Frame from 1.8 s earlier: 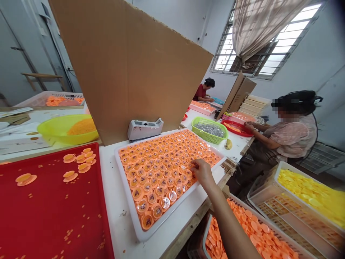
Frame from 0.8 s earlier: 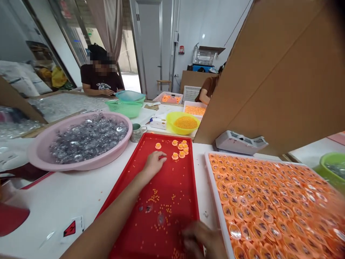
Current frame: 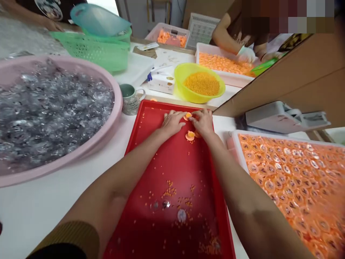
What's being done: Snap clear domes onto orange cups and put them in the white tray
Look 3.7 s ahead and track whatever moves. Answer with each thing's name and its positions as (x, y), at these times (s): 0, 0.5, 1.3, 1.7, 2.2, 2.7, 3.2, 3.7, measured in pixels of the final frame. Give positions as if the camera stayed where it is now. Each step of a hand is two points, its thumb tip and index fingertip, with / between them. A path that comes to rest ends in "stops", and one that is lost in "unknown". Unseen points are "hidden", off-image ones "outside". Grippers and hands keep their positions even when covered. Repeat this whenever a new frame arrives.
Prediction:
orange cup with yellow beads: hidden hidden (173, 182) (169, 187) (160, 231) (194, 235) (208, 232) (214, 237)
orange cup with yellow beads: (190, 135) (185, 150) (195, 189) stops
orange cup with yellow beads: (188, 116) (186, 139) (192, 175) stops
clear plastic dome: (182, 215) (182, 215) (182, 215) (179, 216) (181, 228) (214, 226) (204, 223) (209, 231)
left hand: (184, 124)/(187, 113) (181, 147)/(186, 138) (166, 184)/(171, 170) (172, 188)/(170, 188) (175, 231)/(169, 214) (194, 226)/(196, 207) (206, 231)/(205, 212) (214, 250)/(217, 237)
right hand: (190, 117)/(191, 115) (188, 140)/(189, 140) (195, 220)/(188, 223) (186, 226)/(179, 224) (187, 241)/(186, 237) (223, 233)/(222, 228) (214, 240)/(217, 239) (219, 242)/(223, 248)

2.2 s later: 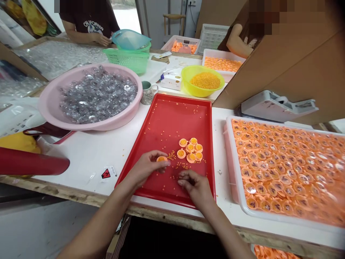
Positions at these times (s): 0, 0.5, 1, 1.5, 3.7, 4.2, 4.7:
orange cup with yellow beads: (162, 160) (183, 166) (192, 166) (196, 169) (330, 206) hidden hidden
clear plastic dome: (177, 176) (200, 171) (192, 167) (195, 171) (322, 204) hidden hidden
left hand: (171, 161)/(168, 157) (183, 160)/(187, 156) (191, 165)/(193, 159) (195, 174)/(198, 169) unknown
right hand: (180, 180)/(180, 178) (203, 170)/(204, 170) (196, 170)/(199, 174) (200, 174)/(202, 177) (326, 206)/(322, 208) (258, 196)/(251, 191) (170, 168)/(161, 163)

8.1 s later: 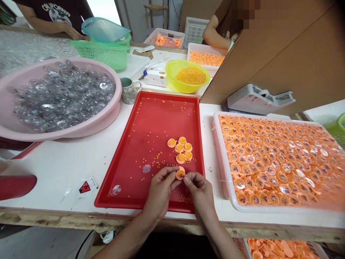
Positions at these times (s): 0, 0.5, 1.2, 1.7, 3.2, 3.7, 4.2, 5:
orange cup with yellow beads: (181, 173) (180, 172) (183, 172) (182, 176) (181, 171) (187, 169) (292, 182) (301, 192)
clear plastic dome: (181, 174) (181, 174) (183, 175) (183, 178) (185, 174) (191, 173) (300, 183) (307, 192)
left hand: (178, 171)/(180, 169) (183, 177)/(181, 165) (185, 180)/(182, 170) (185, 180)/(187, 172) unknown
right hand: (184, 177)/(185, 180) (188, 176)/(187, 179) (191, 182)/(184, 179) (190, 181)/(186, 181) (189, 179)/(187, 168) (189, 175)/(192, 171) (305, 190)/(296, 183) (310, 195)/(302, 194)

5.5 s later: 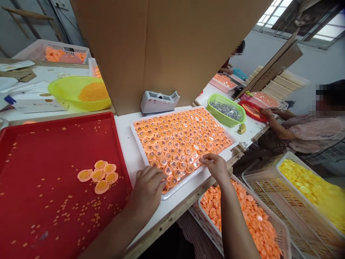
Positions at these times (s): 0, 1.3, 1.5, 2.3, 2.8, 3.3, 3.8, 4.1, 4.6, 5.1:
orange cup with yellow beads: (102, 186) (102, 186) (102, 186) (103, 189) (48, 249) outside (74, 230) (72, 224) (77, 222) (81, 228)
clear plastic dome: (44, 235) (44, 235) (44, 235) (44, 235) (55, 233) (65, 231) (82, 232) (90, 222) (91, 224) (94, 221)
left hand: (162, 177)/(168, 181) (184, 163)/(186, 167) (181, 159)/(186, 164) (94, 194)/(96, 190) (40, 252)/(34, 255) outside (78, 228)/(85, 217) (75, 225)/(82, 206) (76, 228)/(80, 211) (71, 239)/(77, 221)
right hand: (202, 158)/(202, 160) (198, 161)/(200, 165) (201, 160)/(201, 164) (109, 196)/(99, 200) (87, 217)/(80, 226) (56, 238)/(55, 247) (73, 232)/(74, 227) (80, 224)/(85, 215) (80, 225)/(85, 218) (81, 219)/(92, 210)

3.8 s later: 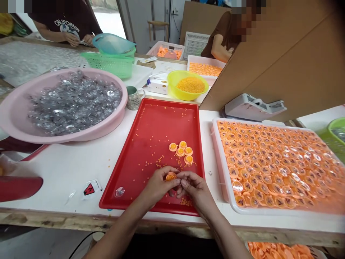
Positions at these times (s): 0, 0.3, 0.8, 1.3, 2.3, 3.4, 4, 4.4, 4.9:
orange cup with yellow beads: (170, 177) (169, 172) (171, 172) (175, 178) (181, 180) (184, 177) (184, 178) (186, 178) (187, 180)
clear plastic dome: (178, 183) (185, 180) (185, 182) (185, 181) (182, 181) (184, 179) (185, 180) (186, 181) (187, 182)
left hand: (183, 179)/(181, 174) (180, 176)/(178, 165) (179, 178)/(177, 168) (178, 184)/(179, 174) (187, 186)/(190, 177) (189, 184)/(189, 170) (187, 183)/(190, 171) (187, 183)/(191, 171) (188, 174)/(189, 173)
right hand: (182, 180)/(179, 177) (187, 178)/(187, 174) (188, 180)/(187, 176) (186, 175)/(188, 174) (187, 181)/(187, 182) (193, 182)/(188, 181) (193, 180)/(190, 181) (196, 183)/(191, 184) (194, 180)/(193, 182)

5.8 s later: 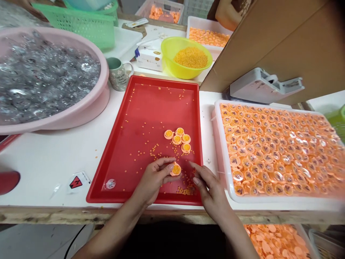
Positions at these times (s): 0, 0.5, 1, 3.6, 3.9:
orange cup with yellow beads: (176, 170) (184, 176) (186, 177) hidden hidden
clear plastic dome: (192, 173) (184, 177) (187, 180) hidden hidden
left hand: (176, 164)/(177, 161) (184, 172)/(188, 166) (186, 180)/(191, 169) (107, 168)/(120, 166) (104, 188)/(119, 181)
right hand: (196, 179)/(189, 165) (190, 175)/(189, 173) (196, 180)/(192, 180) (221, 170)/(218, 160) (191, 149)/(187, 148)

